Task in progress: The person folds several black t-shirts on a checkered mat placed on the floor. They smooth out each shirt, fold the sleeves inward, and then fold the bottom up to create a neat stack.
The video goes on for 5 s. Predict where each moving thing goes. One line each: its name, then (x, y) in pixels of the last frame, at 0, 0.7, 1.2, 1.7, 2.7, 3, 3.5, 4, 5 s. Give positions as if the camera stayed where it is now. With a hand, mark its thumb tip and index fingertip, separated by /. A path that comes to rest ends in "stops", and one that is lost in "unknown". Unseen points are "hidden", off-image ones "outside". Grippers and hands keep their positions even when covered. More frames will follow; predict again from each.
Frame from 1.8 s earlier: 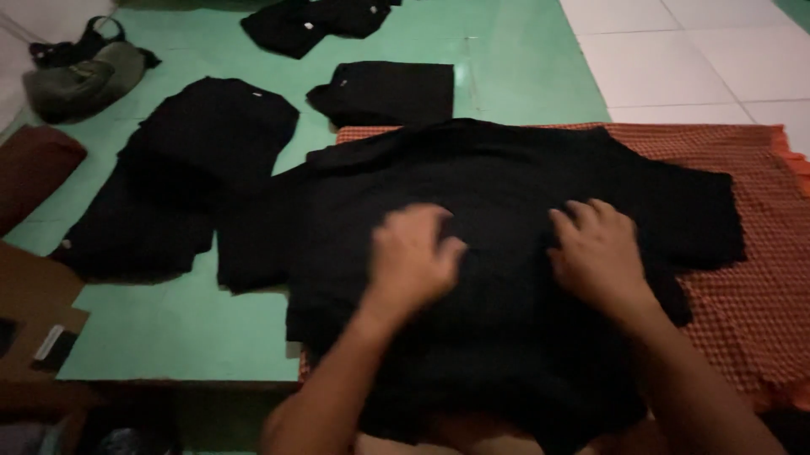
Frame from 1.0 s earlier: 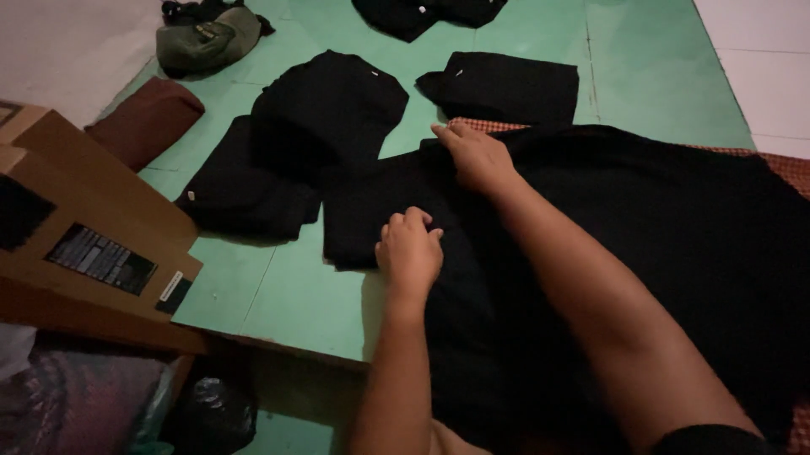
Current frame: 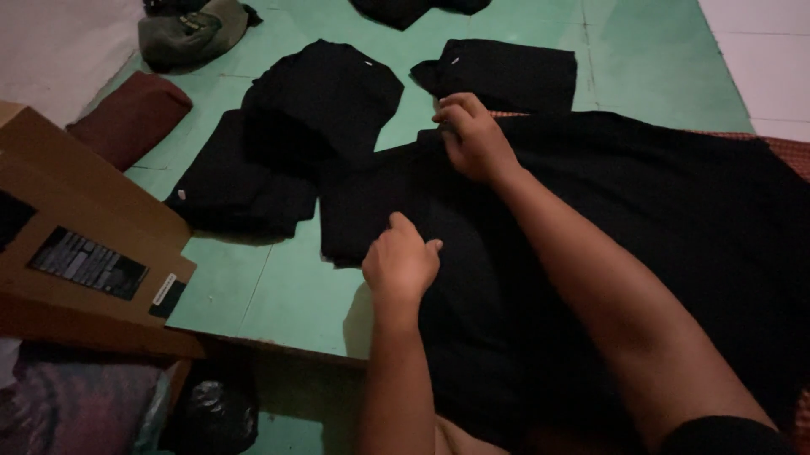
black t-shirt: (570, 272) (579, 279) (583, 274) (597, 271) (609, 276) (609, 276) (597, 273) (611, 292) (594, 267)
left hand: (435, 244)/(393, 223) (578, 277)/(566, 229) (668, 320)/(658, 256) (670, 316)/(662, 257) (598, 274)/(568, 220) (630, 381)/(590, 369) (528, 427)/(525, 421) (487, 415)/(496, 410) (534, 270)/(524, 253)
right hand: (445, 133)/(440, 121) (642, 147)/(648, 122) (735, 150)/(764, 136) (743, 147)/(761, 135) (674, 241)/(688, 193) (685, 345)/(695, 336) (670, 447)/(657, 432) outside (707, 296)/(711, 264)

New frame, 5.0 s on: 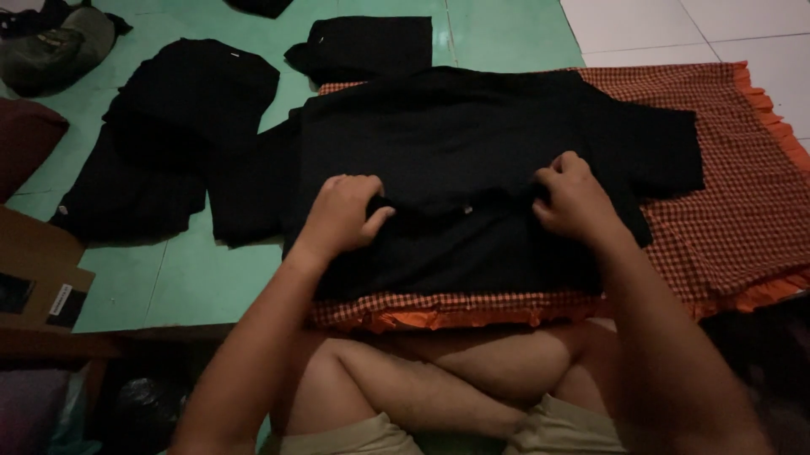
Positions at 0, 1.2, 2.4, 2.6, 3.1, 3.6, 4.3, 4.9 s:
black t-shirt: (456, 202) (454, 235) (447, 197) (454, 188) (457, 194) (457, 187) (455, 182) (449, 180)
left hand: (389, 211)/(380, 199) (315, 393)/(297, 382) (268, 219)/(277, 211) (265, 180)/(283, 179) (382, 173)/(375, 156) (363, 138)/(343, 139) (334, 101)/(324, 109) (330, 86)/(317, 90)
right hand: (537, 206)/(538, 179) (639, 395)/(627, 369) (628, 191)/(605, 180) (624, 170)/(608, 168) (527, 168)/(529, 148) (542, 129)/(549, 113) (553, 96)/(555, 85) (541, 72)/(545, 69)

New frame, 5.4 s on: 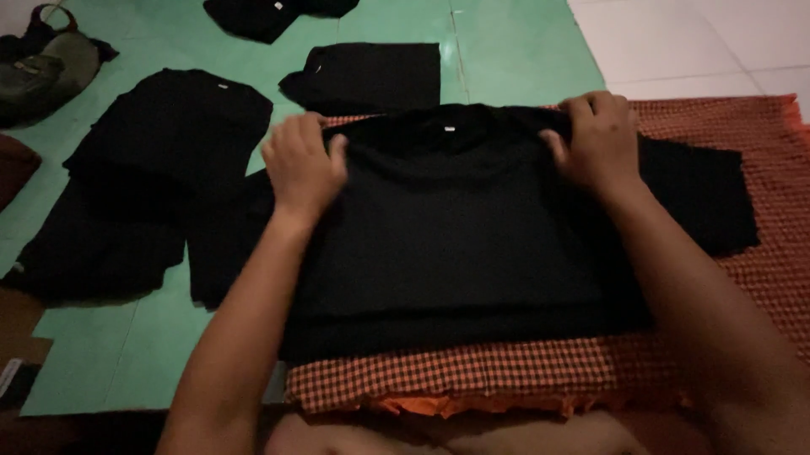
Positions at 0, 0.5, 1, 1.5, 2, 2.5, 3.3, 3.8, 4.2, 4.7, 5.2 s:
black t-shirt: (462, 227) (465, 231) (467, 231) (474, 220) (457, 229) (457, 229) (456, 228) (459, 234) (456, 238) (448, 229) (445, 226)
left hand: (345, 142)/(323, 125) (307, 319)/(296, 295) (298, 306)/(284, 287) (305, 303)/(286, 284) (296, 301)/(280, 286) (300, 302)/(285, 289) (299, 298)/(294, 306) (286, 301)/(279, 296) (303, 304)/(287, 283) (256, 260)/(241, 250) (260, 227)/(240, 228)
right hand: (548, 136)/(566, 107) (627, 283)/(637, 248) (623, 203)/(648, 203) (726, 129)/(737, 118) (574, 264)/(601, 240) (613, 272)/(626, 270) (644, 274)/(629, 259) (656, 280)/(635, 257) (564, 279)/(567, 240) (391, 261)/(390, 236) (278, 197)/(263, 177)

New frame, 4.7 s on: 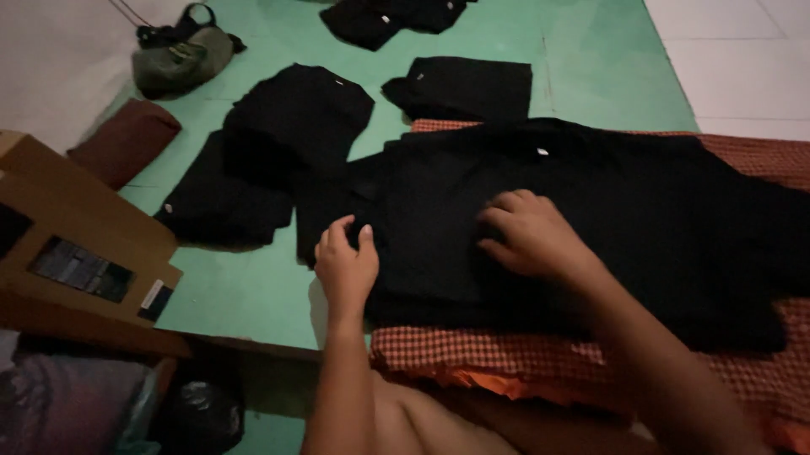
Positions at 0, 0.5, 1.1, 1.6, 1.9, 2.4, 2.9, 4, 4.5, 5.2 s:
black t-shirt: (538, 227) (527, 225) (516, 232) (518, 234) (510, 231) (516, 231) (528, 227) (539, 227) (552, 228) (550, 242)
left hand: (366, 230)/(351, 221) (362, 206)/(344, 205) (333, 213)/(322, 215) (338, 230)/(323, 233) (345, 205)/(345, 193) (370, 192)/(364, 173) (394, 171)/(392, 153) (425, 163)/(421, 152) (512, 200)/(496, 158) (695, 273)/(678, 220)
right hand: (485, 246)/(485, 226) (384, 181)/(373, 163) (359, 148)/(357, 137) (349, 183)/(335, 177) (400, 165)/(393, 150) (457, 158)/(447, 140) (425, 198)/(428, 158) (427, 194)/(430, 155) (581, 165)/(571, 146) (742, 184)/(776, 183)

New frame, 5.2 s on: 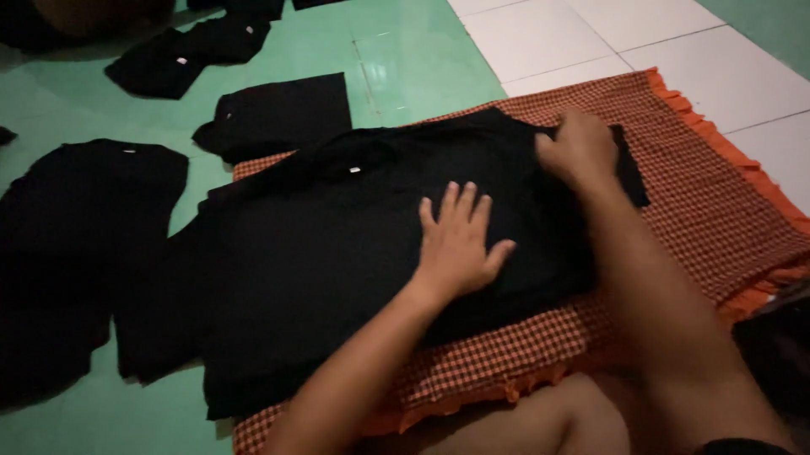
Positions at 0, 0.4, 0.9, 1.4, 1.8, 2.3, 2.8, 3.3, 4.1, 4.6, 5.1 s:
black t-shirt: (399, 253) (399, 254) (401, 255) (399, 253) (398, 253) (399, 252) (382, 254) stops
left hand: (511, 248)/(486, 200) (540, 267)/(507, 204) (539, 265)/(507, 204) (539, 266)/(507, 204) (539, 265)/(508, 203) (538, 266)/(500, 203) (481, 240)/(471, 226) (358, 233)/(302, 171) (342, 322)/(303, 273) (335, 350)/(299, 298) (280, 346)/(258, 309)
right hand: (538, 143)/(565, 132) (561, 176)/(568, 177) (584, 175)/(589, 160) (564, 165)/(567, 151) (554, 146)/(557, 136) (496, 158)/(477, 139) (440, 163)/(436, 123) (396, 220)/(394, 154) (442, 294)/(443, 218) (447, 303)/(441, 238) (315, 304)/(309, 254)

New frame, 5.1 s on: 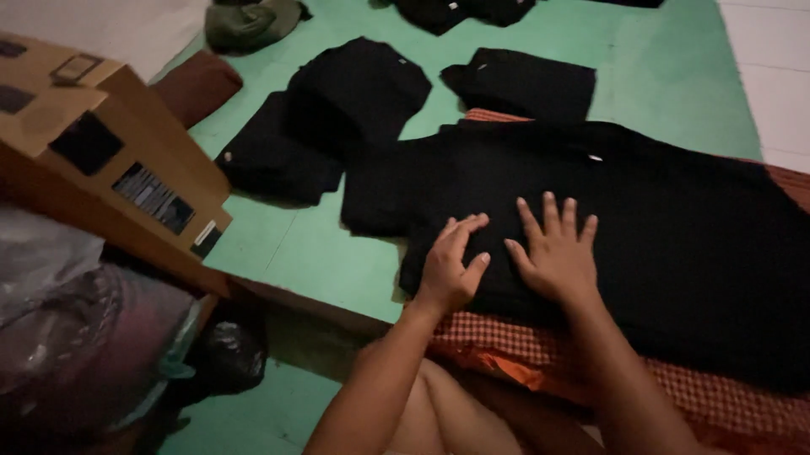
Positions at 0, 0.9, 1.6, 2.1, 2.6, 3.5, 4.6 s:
black t-shirt: (357, 96) (355, 94) (490, 175) (533, 246) (588, 286) (568, 308) (570, 304)
left hand: (487, 258)/(487, 221) (352, 115)/(360, 111) (460, 156)/(438, 133) (470, 170)/(482, 134) (472, 176)/(511, 156) (570, 244)/(594, 250) (565, 275)/(557, 210)
right hand: (509, 244)/(522, 204) (502, 243)/(516, 203) (518, 269)/(521, 212) (546, 290)/(547, 243) (600, 283)/(602, 250) (603, 290)/(621, 289) (615, 299)/(654, 255)

